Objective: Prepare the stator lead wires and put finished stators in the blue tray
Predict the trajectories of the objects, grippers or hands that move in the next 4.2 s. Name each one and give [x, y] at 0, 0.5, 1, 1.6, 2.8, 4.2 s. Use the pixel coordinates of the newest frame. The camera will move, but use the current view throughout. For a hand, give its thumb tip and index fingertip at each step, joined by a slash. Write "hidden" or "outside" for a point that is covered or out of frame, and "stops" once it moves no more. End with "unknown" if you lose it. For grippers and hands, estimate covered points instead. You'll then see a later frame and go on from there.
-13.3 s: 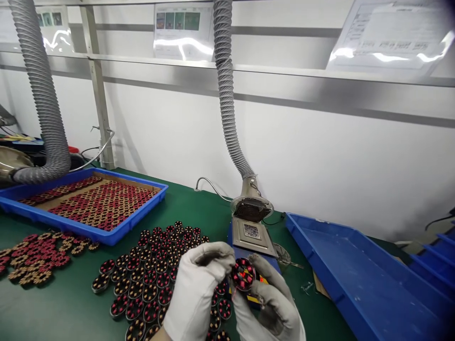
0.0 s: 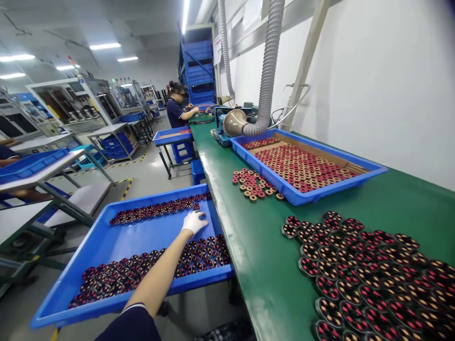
black stator with copper windings: [289, 230] [289, 230] [339, 261] hidden hidden hidden
left hand: [206, 217]/[203, 212] [241, 217]/[241, 210] [351, 271]/[364, 273] unknown

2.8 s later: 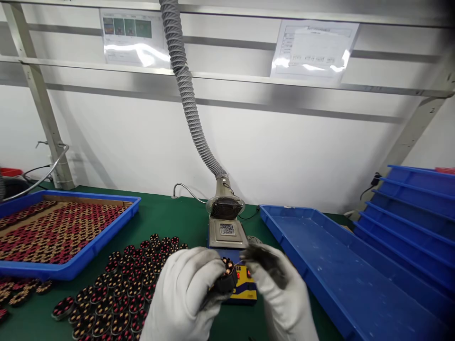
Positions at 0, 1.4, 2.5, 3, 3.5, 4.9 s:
black stator with copper windings: [225, 276] [220, 268] [212, 269] [210, 270] [221, 268] [223, 278]
left hand: [214, 285]/[222, 268] [222, 289]/[221, 257] [198, 271]/[206, 254] [202, 275]/[210, 264] [222, 294]/[220, 258] [169, 255]/[171, 249]
right hand: [251, 262]/[255, 250] [228, 269]/[222, 252] [217, 270]/[212, 254] [214, 269]/[214, 251] [230, 259]/[218, 251] [233, 281]/[220, 257]

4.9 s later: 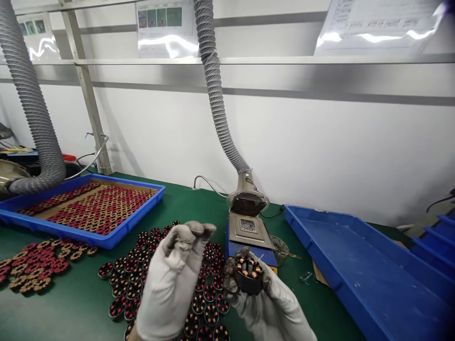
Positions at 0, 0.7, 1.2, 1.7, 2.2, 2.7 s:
black stator with copper windings: [249, 275] [232, 269] [242, 272] [232, 276] stops
left hand: [199, 243]/[201, 238] [240, 266]/[240, 239] [233, 257]/[231, 246] [224, 247]/[223, 234] [209, 232]/[208, 224] [214, 245]/[216, 232]
right hand: [263, 281]/[247, 253] [234, 283]/[245, 270] [235, 280]/[252, 273] [228, 285]/[242, 280] [224, 286]/[240, 278] [224, 284]/[243, 277]

